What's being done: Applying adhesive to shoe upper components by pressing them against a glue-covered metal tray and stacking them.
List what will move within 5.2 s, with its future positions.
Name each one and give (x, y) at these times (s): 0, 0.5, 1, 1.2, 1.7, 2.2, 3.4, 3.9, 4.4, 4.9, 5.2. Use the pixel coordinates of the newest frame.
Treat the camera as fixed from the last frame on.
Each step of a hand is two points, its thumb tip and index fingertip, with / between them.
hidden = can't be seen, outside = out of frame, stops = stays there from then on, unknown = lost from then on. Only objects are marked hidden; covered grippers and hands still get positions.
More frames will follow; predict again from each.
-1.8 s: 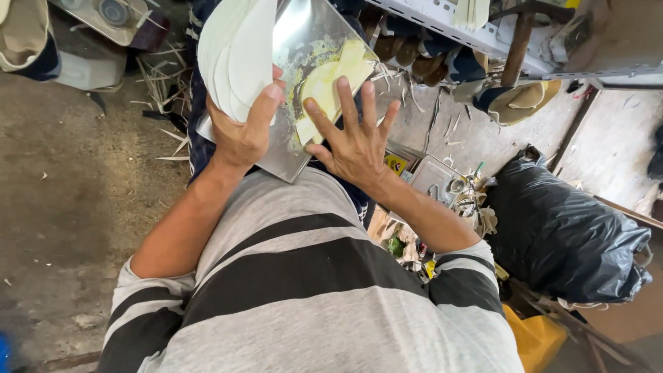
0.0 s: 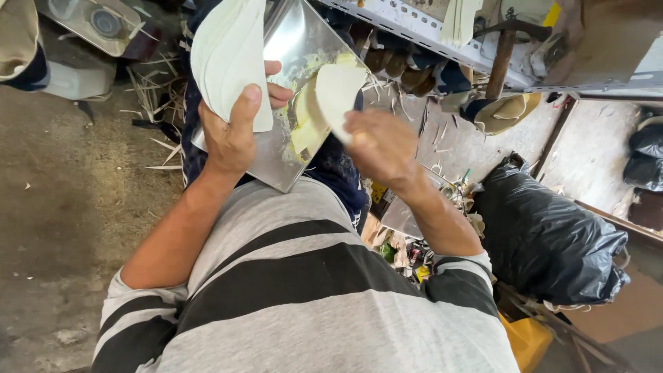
stack of white curved shoe pieces: (230, 60) (257, 64) (314, 90) (324, 92) (319, 86) (282, 73) (243, 54) (234, 57) (231, 62) (229, 68) (232, 70)
white half-moon shoe piece: (338, 95) (326, 106) stops
left hand: (256, 87)/(274, 69) (287, 103)/(291, 108) (315, 123)/(309, 72) (319, 125)/(313, 70) (320, 123)/(310, 67) (303, 110)/(305, 94) (274, 99)/(281, 75) (268, 95)/(275, 71) (268, 93)/(272, 70) (265, 96)/(269, 71) (265, 97)/(263, 63)

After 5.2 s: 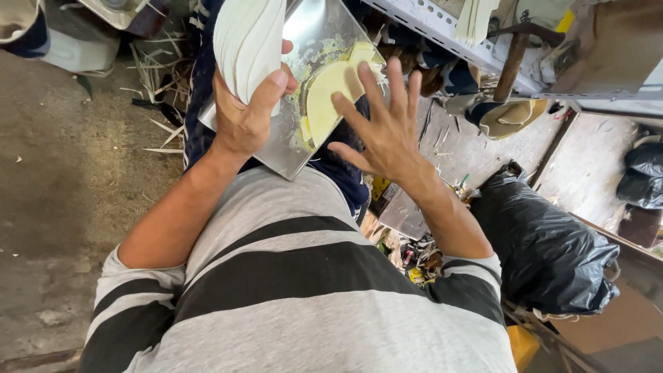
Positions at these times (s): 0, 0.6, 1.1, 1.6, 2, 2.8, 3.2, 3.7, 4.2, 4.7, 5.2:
stack of white curved shoe pieces: (249, 47) (243, 42) (239, 41) (264, 47) (308, 61) (288, 52) (310, 55) (321, 57) (316, 57) (267, 39) (254, 34)
white half-moon shoe piece: (330, 93) (330, 93) (370, 69) (337, 92) stops
left hand: (281, 76)/(280, 42) (278, 74)/(280, 45) (273, 73)/(274, 43) (289, 83)/(281, 42) (315, 98)/(294, 29) (310, 94)/(279, 28) (321, 94)/(297, 27) (329, 96)/(311, 30) (326, 90)/(307, 24) (299, 74)/(288, 43) (289, 71)/(287, 45)
right hand: (325, 147)/(335, 91) (321, 151)/(307, 97) (395, 79)/(395, 86) (379, 74)/(379, 77) (373, 81)/(380, 72) unknown

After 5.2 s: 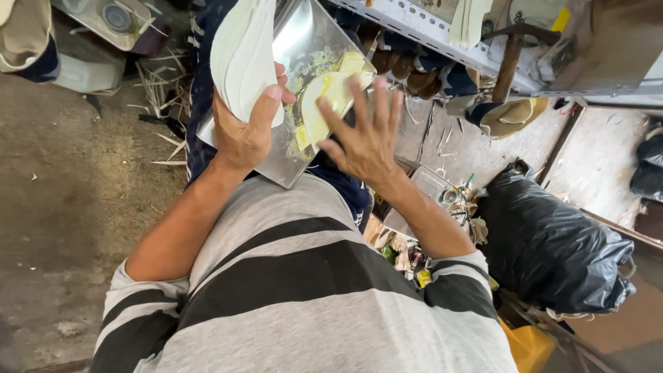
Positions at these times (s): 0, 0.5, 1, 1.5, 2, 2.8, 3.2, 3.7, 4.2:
stack of white curved shoe pieces: (245, 57) (240, 65) (242, 67) (245, 65) (278, 79) (268, 65) (271, 64) (251, 57) (256, 62)
white narrow material strip: hidden hidden hidden hidden hidden (466, 33) (483, 33) (432, 54) (338, 107)
left hand: (279, 89)/(277, 64) (275, 91)/(277, 68) (276, 90)/(277, 69) (280, 95)/(275, 64) (297, 107)/(300, 85) (292, 104)/(296, 84) (296, 102)/(297, 82) (283, 88)/(286, 74) (288, 101)/(273, 75)
right hand: (321, 137)/(330, 94) (313, 145)/(303, 105) (331, 182)/(308, 152) (341, 114)/(351, 69) (352, 109)/(393, 69) (466, 40)/(523, 17) (493, 39)/(542, 24) (450, 105)/(472, 108) (373, 70)/(427, 15)

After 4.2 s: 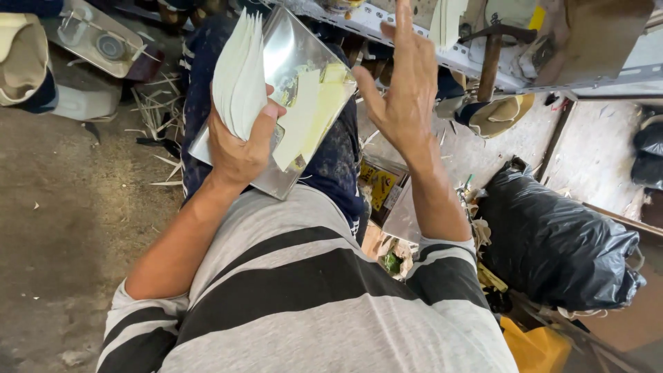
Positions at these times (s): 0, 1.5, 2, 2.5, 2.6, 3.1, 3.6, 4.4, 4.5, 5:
stack of white curved shoe pieces: (239, 75) (295, 98) (302, 98) (286, 88) (264, 86) (222, 83) stops
left hand: (272, 109)/(257, 86) (304, 128)/(290, 73) (308, 128)/(297, 72) (299, 122)/(277, 66) (287, 117)/(272, 76) (261, 106)/(267, 91) (258, 104)/(260, 86) stops

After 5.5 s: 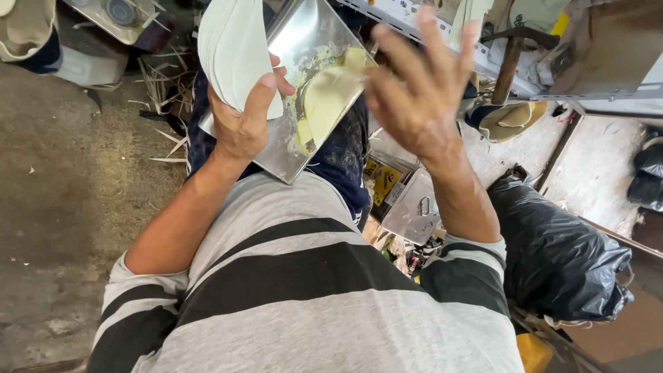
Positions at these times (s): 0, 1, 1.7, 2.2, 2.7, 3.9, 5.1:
stack of white curved shoe pieces: (234, 54) (234, 50) (276, 59) (300, 76) (315, 77) (250, 60) (267, 47)
white narrow material strip: (352, 75) (334, 100) stops
left hand: (273, 78)/(276, 60) (273, 78)/(273, 54) (301, 95)/(278, 48) (314, 108)/(294, 44) (319, 109)/(306, 48) (257, 83)/(273, 45) (286, 85)/(271, 42)
right hand: (367, 54)/(373, 71) (353, 90)/(365, 77) unknown

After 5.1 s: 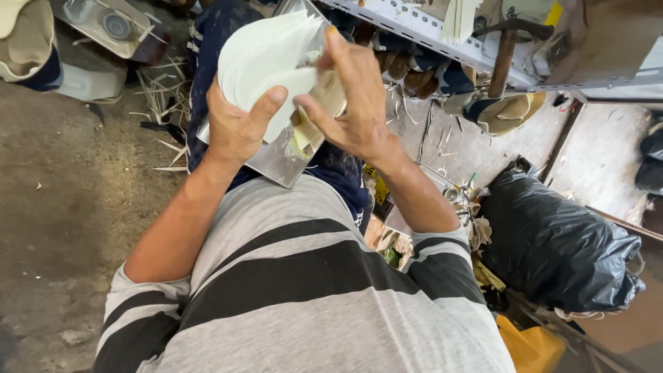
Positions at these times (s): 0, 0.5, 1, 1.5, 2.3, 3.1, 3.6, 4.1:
stack of white curved shoe pieces: (261, 54) (228, 50) (288, 78) (311, 85) (316, 82) (250, 51) stops
white half-moon shoe piece: (290, 95) (341, 86) (332, 97) stops
left hand: (281, 90)/(265, 49) (250, 77)/(270, 63) (300, 107)/(284, 62) (311, 112)/(310, 65) (318, 109)/(315, 59) (281, 81)/(290, 76) (282, 91)/(282, 59) (276, 89)/(282, 68)
right hand: (298, 96)/(336, 42) (334, 131)/(330, 132) unknown

